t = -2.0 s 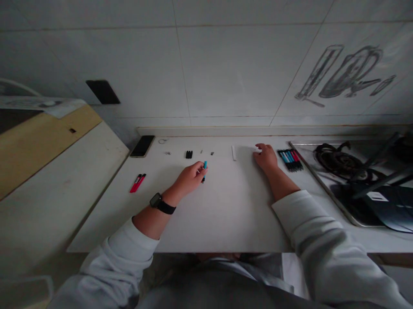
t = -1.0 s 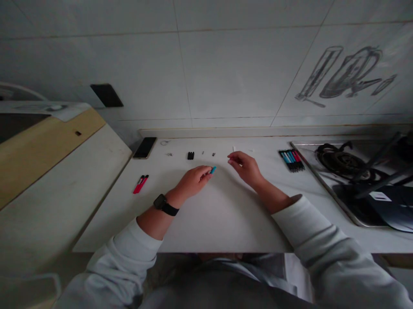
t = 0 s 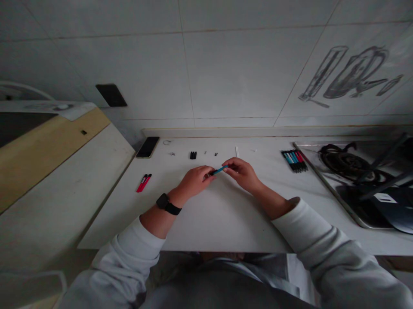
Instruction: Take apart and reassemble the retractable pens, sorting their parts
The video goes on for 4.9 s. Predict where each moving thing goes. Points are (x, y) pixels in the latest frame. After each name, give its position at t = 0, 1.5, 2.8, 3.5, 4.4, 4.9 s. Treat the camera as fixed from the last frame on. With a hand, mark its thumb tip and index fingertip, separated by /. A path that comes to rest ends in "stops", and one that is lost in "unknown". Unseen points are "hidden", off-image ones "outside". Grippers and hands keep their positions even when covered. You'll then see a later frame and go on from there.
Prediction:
blue pen barrel with black clip: (217, 171) (234, 183) stops
black pen grip section: (196, 155) (196, 155) (197, 156) (206, 160) (224, 165) (222, 167)
silver pen tip: hidden hidden (180, 153) (188, 153) (214, 166) (215, 170)
left hand: (215, 178)/(216, 176) (176, 160)/(174, 152) (182, 153)/(182, 153) (188, 155)/(189, 153) (214, 168)/(213, 167) (216, 168)/(215, 172)
right hand: (223, 170)/(223, 167) (228, 186)/(228, 183) (201, 158)/(200, 158) (210, 162)/(206, 162) (226, 168)/(224, 166) (225, 170)/(224, 168)

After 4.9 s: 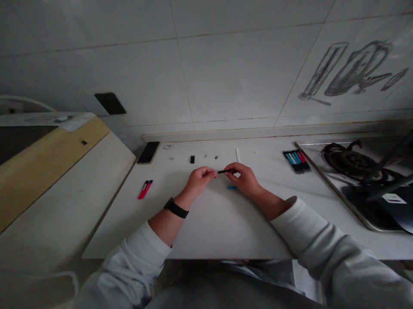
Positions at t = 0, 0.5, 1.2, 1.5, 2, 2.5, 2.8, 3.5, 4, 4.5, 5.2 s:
black pen grip section: (223, 172) (221, 173) (221, 172) (221, 172) (220, 171) (222, 172) (218, 175) (213, 167) (213, 167) (214, 169) (218, 172)
small pen spring: (217, 157) (217, 157) (217, 157) (217, 157) (217, 157) (217, 157) (217, 157) (217, 157) (220, 159) (226, 165) (225, 170)
right hand: (226, 173)/(225, 171) (224, 174)/(224, 173) (227, 173)/(226, 172) (226, 174)/(225, 172) (225, 175)/(223, 172) (226, 173)/(225, 173) (223, 177)/(222, 175) (223, 161)/(218, 158) (223, 159)/(219, 158) (229, 163)/(225, 164) (227, 170)/(225, 170)

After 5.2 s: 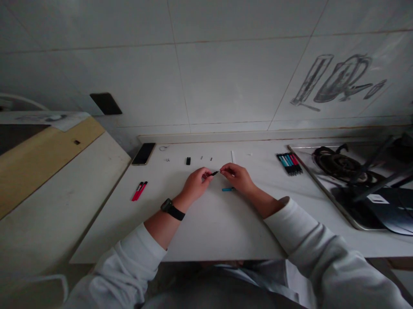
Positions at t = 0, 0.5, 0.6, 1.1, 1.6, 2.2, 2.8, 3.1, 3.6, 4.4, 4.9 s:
white ink refill: (232, 157) (232, 157) (232, 157) (232, 157) (232, 157) (234, 164) (235, 170) (227, 170) (221, 173) (223, 176) (224, 178)
left hand: (211, 177)/(212, 175) (214, 180)/(214, 178) (214, 180)/(214, 178) (212, 178)/(216, 176) (211, 177)/(214, 174) (212, 177)/(215, 174) (211, 177)/(214, 174) (209, 176)/(212, 173) (210, 177)/(213, 174) (217, 184)/(219, 181) (214, 181)/(218, 179)
right hand: (222, 172)/(221, 172) (219, 176)/(219, 176) (219, 178)/(218, 176) (226, 170)/(224, 169) (240, 166)/(235, 164) (236, 172)/(234, 174) (238, 173)/(237, 175) (231, 170)/(228, 172) (227, 173)/(223, 174) (222, 179)/(218, 180) (232, 169)/(223, 168)

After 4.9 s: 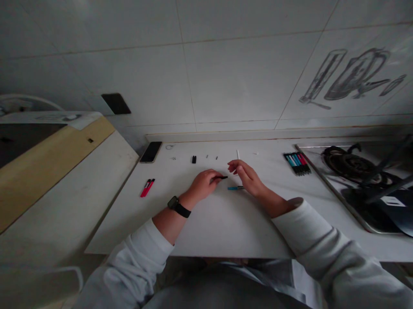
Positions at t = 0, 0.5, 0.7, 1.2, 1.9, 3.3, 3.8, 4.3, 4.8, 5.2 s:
blue pen barrel with black clip: (236, 188) (235, 185) (234, 185) (238, 169) (239, 169) (233, 175) stops
black pen grip section: (223, 178) (211, 166) (212, 166) (217, 170) (217, 172) (220, 175) stops
white ink refill: (230, 176) (215, 160) (217, 161) (225, 168) (226, 169) hidden hidden hidden hidden hidden
left hand: (220, 179)/(224, 177) (209, 170)/(211, 169) (210, 171)/(211, 169) (214, 173)/(216, 171) (214, 174)/(216, 172) (220, 178)/(220, 173) (218, 175)/(218, 173) (218, 175)/(217, 176) stops
right hand: (238, 167)/(229, 166) (229, 186)/(229, 184) (232, 190)/(230, 188) (234, 170)/(233, 169) (235, 169)/(233, 168) (229, 176)/(227, 177) stops

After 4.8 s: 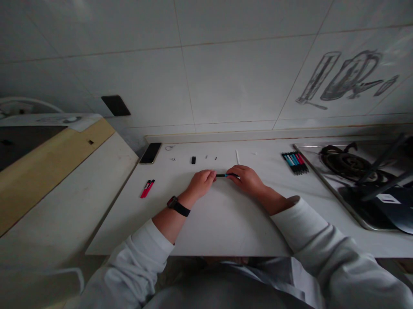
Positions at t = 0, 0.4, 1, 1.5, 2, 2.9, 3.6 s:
blue pen barrel with black clip: (233, 175) (233, 175) (233, 175) (233, 176) (233, 176) (231, 168) (246, 162)
black pen grip section: (221, 175) (221, 175) (221, 175) (222, 175) (222, 176) (224, 177) (241, 171)
silver pen tip: hidden hidden hidden hidden hidden (220, 181) (239, 178)
left hand: (216, 173)/(215, 180) (217, 173)/(216, 179) (216, 173)/(217, 177) (216, 175)/(216, 179) (216, 175)/(217, 181) (223, 182)/(220, 184) (220, 178)/(222, 183)
right hand: (228, 176)/(226, 176) (229, 176)/(226, 176) (229, 176)/(226, 175) (228, 178)/(225, 177) (228, 178)/(225, 177) (237, 163)/(237, 162) (249, 155)/(251, 153)

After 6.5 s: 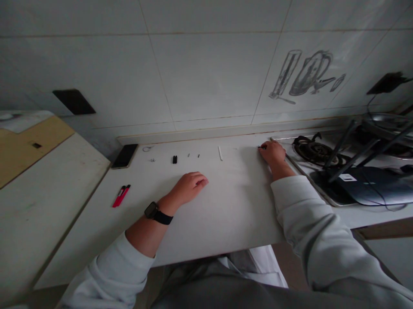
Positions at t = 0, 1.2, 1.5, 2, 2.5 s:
right hand: (260, 149)/(262, 147) (264, 151)/(265, 149) stops

